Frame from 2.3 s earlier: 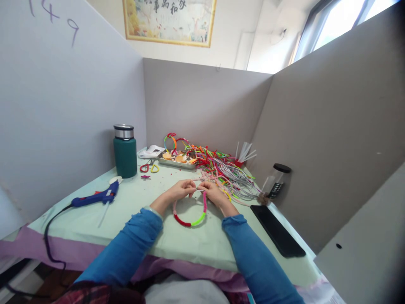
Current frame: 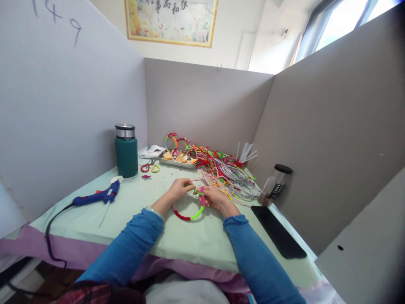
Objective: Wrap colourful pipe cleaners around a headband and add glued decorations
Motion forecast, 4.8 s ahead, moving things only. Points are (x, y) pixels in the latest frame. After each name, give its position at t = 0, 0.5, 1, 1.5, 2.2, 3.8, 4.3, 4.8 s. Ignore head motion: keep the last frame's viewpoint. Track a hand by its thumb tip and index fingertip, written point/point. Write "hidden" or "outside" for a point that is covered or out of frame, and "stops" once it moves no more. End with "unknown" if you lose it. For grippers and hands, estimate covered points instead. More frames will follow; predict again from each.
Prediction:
headband wrapped in colourful pipe cleaners: (190, 219) (191, 218) (191, 222) (191, 227) (191, 218) (192, 227) (193, 225) (193, 219)
right hand: (196, 191)/(198, 195) (198, 190)/(198, 192) (203, 186)/(201, 188) (199, 186)/(200, 189) (198, 185)/(197, 186) (200, 186)/(202, 191) (197, 188)/(196, 190) (195, 191)/(196, 192)

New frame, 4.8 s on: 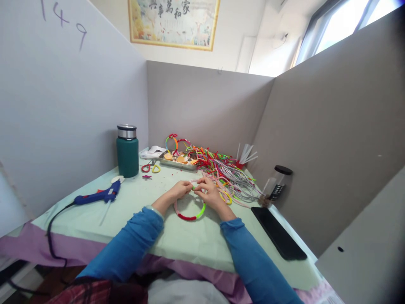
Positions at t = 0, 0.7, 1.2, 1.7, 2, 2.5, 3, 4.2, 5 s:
headband wrapped in colourful pipe cleaners: (193, 219) (192, 216) (192, 220) (190, 227) (193, 224) (193, 223) (193, 220) (190, 226) (191, 227)
left hand: (197, 186)/(191, 190) (194, 184)/(192, 188) (197, 186)/(192, 193) (200, 192)/(193, 196) (200, 191)/(194, 193) (198, 186)/(193, 192) (199, 187)/(193, 190) (200, 189)/(196, 191) (200, 195)/(194, 195)

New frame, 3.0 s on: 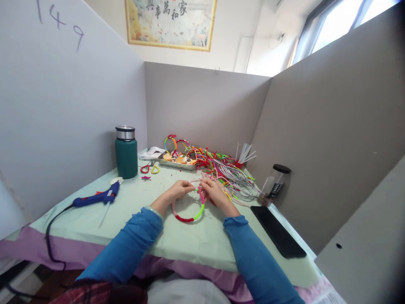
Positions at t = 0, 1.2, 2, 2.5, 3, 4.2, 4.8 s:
left hand: (197, 187)/(192, 190) (198, 189)/(195, 191) (199, 195)/(193, 195) (198, 187)/(190, 192) (197, 186)/(191, 191) (197, 191)/(194, 193) (195, 186)/(194, 188)
right hand: (199, 185)/(200, 187) (198, 192)/(199, 191) (197, 191)/(198, 194) (195, 192)/(194, 191) (197, 191)/(196, 190) (198, 189)/(198, 191) (198, 186)/(199, 188)

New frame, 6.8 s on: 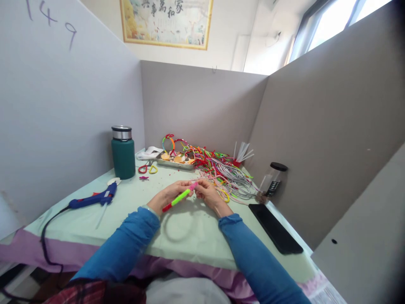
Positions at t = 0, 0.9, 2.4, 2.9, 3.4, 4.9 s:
headband wrapped in colourful pipe cleaners: (177, 200) (192, 219) (188, 227) (186, 228) (189, 225) (188, 226)
left hand: (194, 190)/(193, 191) (197, 185)/(192, 186) (196, 198)/(197, 199) (195, 200)/(197, 201) (193, 197)/(194, 199) (195, 197)/(196, 198)
right hand: (195, 186)/(196, 185) (200, 179)/(197, 187) (203, 183)/(201, 184) (205, 189)/(208, 187) (205, 187)/(208, 186) (222, 184)/(222, 183)

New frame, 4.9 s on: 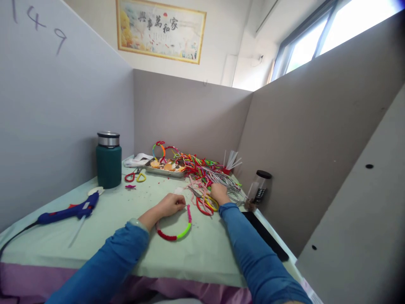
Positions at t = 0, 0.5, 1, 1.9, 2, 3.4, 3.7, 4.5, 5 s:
green pipe cleaner: hidden hidden hidden hidden hidden (193, 174) (189, 180) (176, 183) (178, 184)
green pipe cleaner: hidden hidden hidden hidden hidden (188, 198) (174, 207) stops
bunch of pale pink pipe cleaners: (202, 187) (207, 183) (210, 178) (197, 187) stops
left hand: (184, 206)/(185, 208) (183, 206)/(185, 208) (183, 206)/(184, 208) (183, 206)/(184, 208) (183, 206)/(185, 208) (182, 204)/(185, 205) (182, 197)/(184, 198) (182, 188)/(177, 193) (183, 192)/(179, 193)
right hand: (212, 192)/(212, 191) (217, 179)/(215, 183) (222, 168)/(220, 168) (222, 184)/(222, 183) (227, 178)/(226, 177) (190, 186)/(193, 186) (185, 191)/(187, 193) (180, 197)/(181, 202) (181, 198)/(183, 203)

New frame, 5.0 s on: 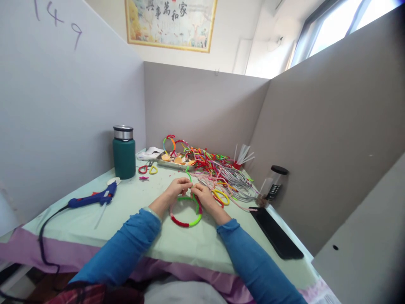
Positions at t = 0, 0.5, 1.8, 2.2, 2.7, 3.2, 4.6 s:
green pipe cleaner: (189, 177) (189, 179) (193, 186) (201, 191) (203, 182) (206, 180) (166, 166)
left hand: (193, 185)/(190, 186) (191, 180)/(189, 184) (193, 186)/(192, 188) (193, 188)/(192, 191) (193, 186)/(192, 189) (196, 186)/(195, 188) (156, 174)/(158, 169)
right hand: (192, 191)/(193, 196) (195, 190)/(195, 196) (196, 190)/(198, 193) (196, 184)/(197, 189) (194, 183)/(193, 187) (199, 180)/(199, 187) (193, 185)/(192, 188)

